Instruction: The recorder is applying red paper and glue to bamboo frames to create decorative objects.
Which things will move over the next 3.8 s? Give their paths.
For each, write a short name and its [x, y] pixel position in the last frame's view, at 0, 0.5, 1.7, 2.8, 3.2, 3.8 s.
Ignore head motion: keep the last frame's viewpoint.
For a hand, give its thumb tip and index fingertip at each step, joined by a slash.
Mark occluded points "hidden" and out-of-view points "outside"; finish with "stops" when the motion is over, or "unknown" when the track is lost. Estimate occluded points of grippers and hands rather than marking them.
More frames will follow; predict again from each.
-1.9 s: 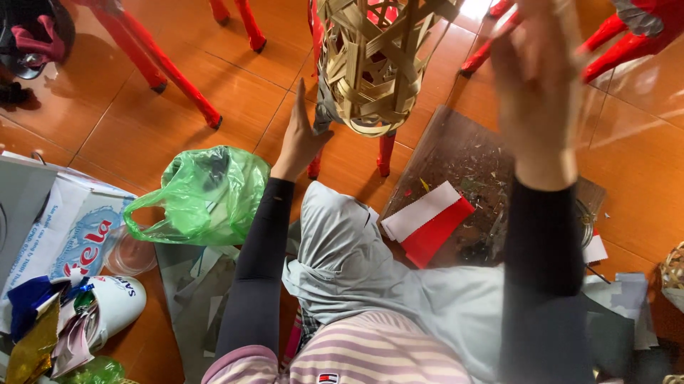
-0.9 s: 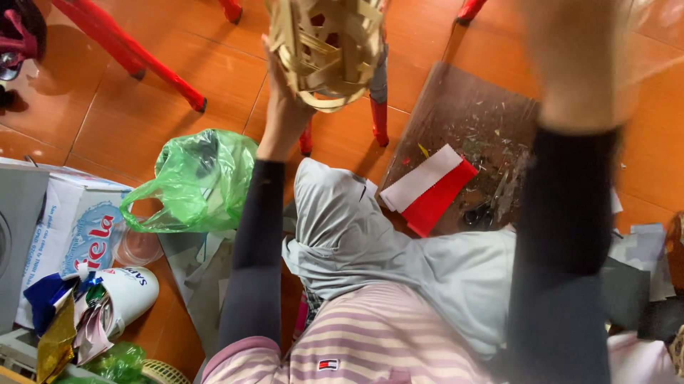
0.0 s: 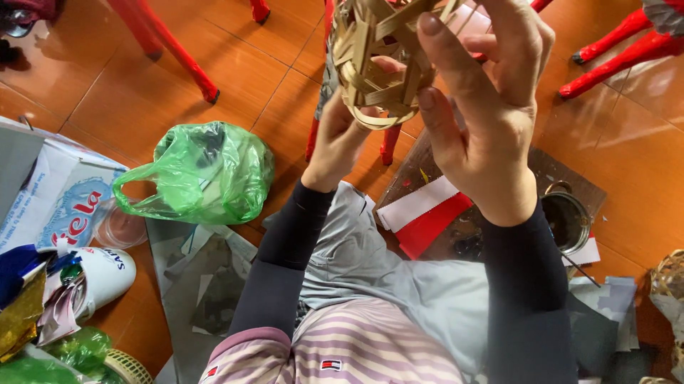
woven bamboo horse frame with red legs: [376, 62] [362, 80] [394, 61] stops
thin glue brush: hidden [585, 236] [528, 241] [427, 245] [431, 270] [457, 191]
red paper strip with white back: [417, 204] [417, 204] [442, 197] [430, 195] [440, 199] [434, 200]
left hand: [375, 111]/[384, 73] [350, 127]/[354, 99] [409, 215]/[407, 212] [409, 221]/[413, 223] [414, 219]/[417, 220] [400, 225]/[407, 211]
right hand: [431, 88]/[427, 38] [483, 150]/[497, 124] [522, 248]/[526, 238] [437, 270]/[436, 255] [439, 289]/[437, 276] [453, 223]/[454, 204]

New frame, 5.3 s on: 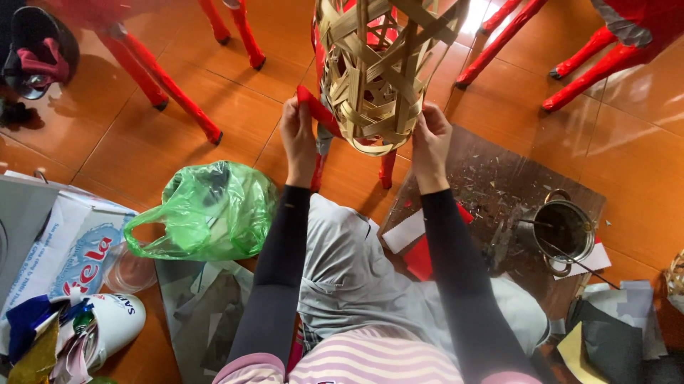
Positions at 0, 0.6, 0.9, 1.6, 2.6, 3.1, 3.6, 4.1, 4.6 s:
thin glue brush: hidden hidden hidden hidden hidden [576, 228] [553, 237] [519, 226] [439, 205]
red paper strip with white back: [321, 111] [321, 79] hidden hidden [370, 116] stops
red paper strip with white back: [404, 231] [404, 231] [404, 231] [404, 231] [404, 231] [458, 218] [448, 217] [440, 213] [427, 212]
left hand: [305, 103]/[313, 103] [317, 82]/[319, 90] [315, 82]/[315, 82] [314, 98]/[310, 83] [412, 223]/[407, 212] [403, 240]/[399, 220] [401, 235]/[404, 230] [406, 234]/[410, 238] [404, 238]/[410, 244]
right hand: [414, 111]/[409, 107] [419, 98]/[414, 82] [425, 91]/[411, 75] [414, 109]/[411, 83] [461, 237]/[461, 233] [554, 226]/[539, 224] [518, 256]/[533, 249] [506, 253]/[495, 246] [443, 238]/[440, 225]

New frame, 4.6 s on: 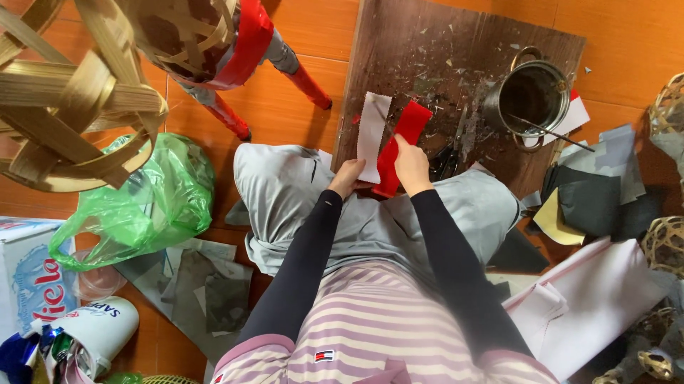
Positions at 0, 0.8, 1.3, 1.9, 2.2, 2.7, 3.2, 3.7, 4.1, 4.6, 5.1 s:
thin glue brush: [385, 121] [396, 159] [408, 123] [532, 137] stops
red paper strip with white back: [372, 134] [374, 121] [373, 132] [360, 151] [320, 165] [78, 84] outside hidden hidden hidden [220, 17]
left hand: [365, 160]/[373, 163] [363, 148]/[370, 151] [355, 170]/[358, 152] [355, 161]/[359, 155] [307, 157]/[300, 145] [87, 64]/[109, 54] outside [153, 37]/[150, 2] outside [106, 22]/outside [255, 126]/[261, 120]
right hand: [403, 150]/[397, 136] [413, 200]/[409, 178] [419, 148]/[414, 128] [426, 155]/[428, 136] [361, 138]/[359, 127] outside outside [290, 22]/[280, 19] outside outside [368, 167]/[379, 153]

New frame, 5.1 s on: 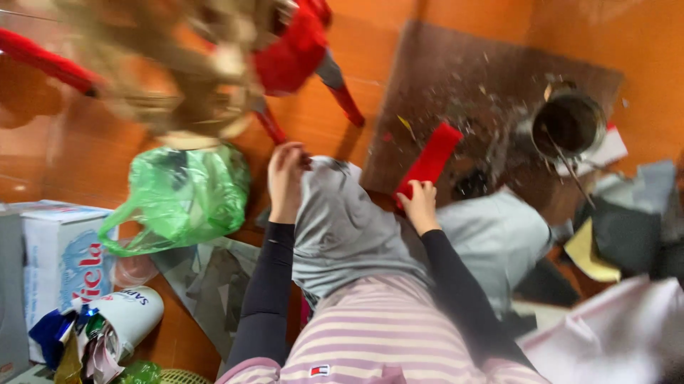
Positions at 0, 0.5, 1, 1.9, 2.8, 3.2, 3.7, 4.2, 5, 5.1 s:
thin glue brush: [568, 166] [568, 166] [568, 166] [533, 153] [423, 157] [413, 179] [441, 212] [437, 152] [542, 158] [542, 158]
red paper strip with white back: hidden hidden hidden [426, 175] [407, 157] [405, 150] [411, 148] [412, 155] [360, 144] [329, 128]
stack of red paper strips with white backs: [430, 162] [428, 155] [429, 155] [434, 179] [420, 183] stops
left hand: [295, 148]/[300, 143] [390, 179]/[393, 176] [397, 187]/[402, 178] [400, 188]/[398, 177] [394, 175]/[396, 176] [394, 182]/[400, 183] [397, 175]/[403, 175] [391, 195]/[394, 180] [318, 153]/[316, 140] [265, 136]/[258, 121]
right hand: [397, 193]/[408, 180] [402, 203]/[405, 176] [418, 194]/[413, 177] [526, 180]/[536, 168] [438, 183]/[434, 169] [434, 205]/[428, 193] [451, 236]/[446, 217] [444, 177]/[442, 156] [392, 148]/[389, 138] [385, 126]/[381, 121]

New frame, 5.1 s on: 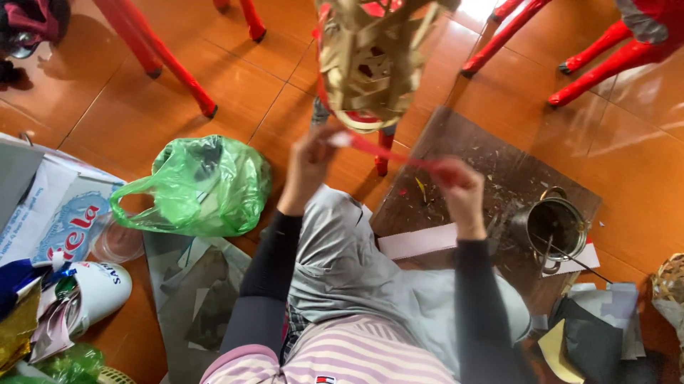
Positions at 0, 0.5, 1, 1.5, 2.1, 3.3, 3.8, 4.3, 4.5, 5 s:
thin glue brush: [547, 253] [547, 253] [547, 253] [547, 253] [547, 253] [547, 253] [546, 229] [526, 219] [489, 213] [425, 191]
red paper strip with white back: [393, 156] [329, 40] [332, 50] [330, 48] hidden hidden hidden hidden hidden hidden
red paper strip with white back: hidden hidden hidden hidden hidden hidden hidden [424, 214] [413, 199] [406, 200]
stack of red paper strips with white backs: [418, 242] [418, 242] [418, 242] [418, 242] [418, 242] [411, 232] [419, 230] [431, 232] [426, 224] [426, 224]
left hand: [342, 143]/[344, 129] [316, 9]/[327, 7] [325, 21]/[329, 2] [319, 29]/[315, 24] [329, 51]/[319, 16] [397, 231]/[395, 212] [396, 230]/[399, 217] [391, 223]/[395, 212] [390, 217]/[388, 206] [393, 220]/[390, 219]
right hand: [434, 171]/[433, 165] [440, 37]/[429, 30] [428, 75]/[411, 68] [410, 61]/[404, 55] [400, 62]/[393, 49] [454, 214]/[453, 219] [523, 254]/[538, 246] [497, 250]/[489, 245] [483, 243]/[474, 236] [430, 225]/[429, 206]

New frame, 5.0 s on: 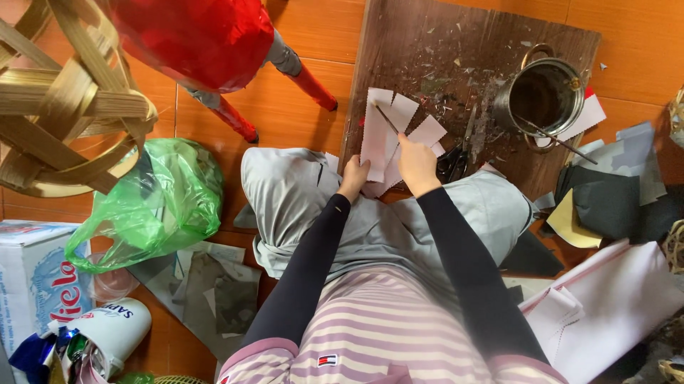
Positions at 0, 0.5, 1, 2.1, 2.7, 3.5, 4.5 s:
thin glue brush: [388, 121] [390, 184] [403, 157] [516, 127] stops
red paper strip with white back: [375, 132] [377, 123] [375, 129] [363, 132] [52, 17] outside outside
left hand: [369, 159]/[367, 158] [369, 158]/[375, 159] [367, 157]/[374, 157] [355, 155]/[359, 149] [31, 30]/[39, 11] outside outside
right hand: [406, 155]/[400, 134] [410, 213]/[402, 199] [418, 198]/[413, 176] [443, 152]/[454, 121] outside outside outside

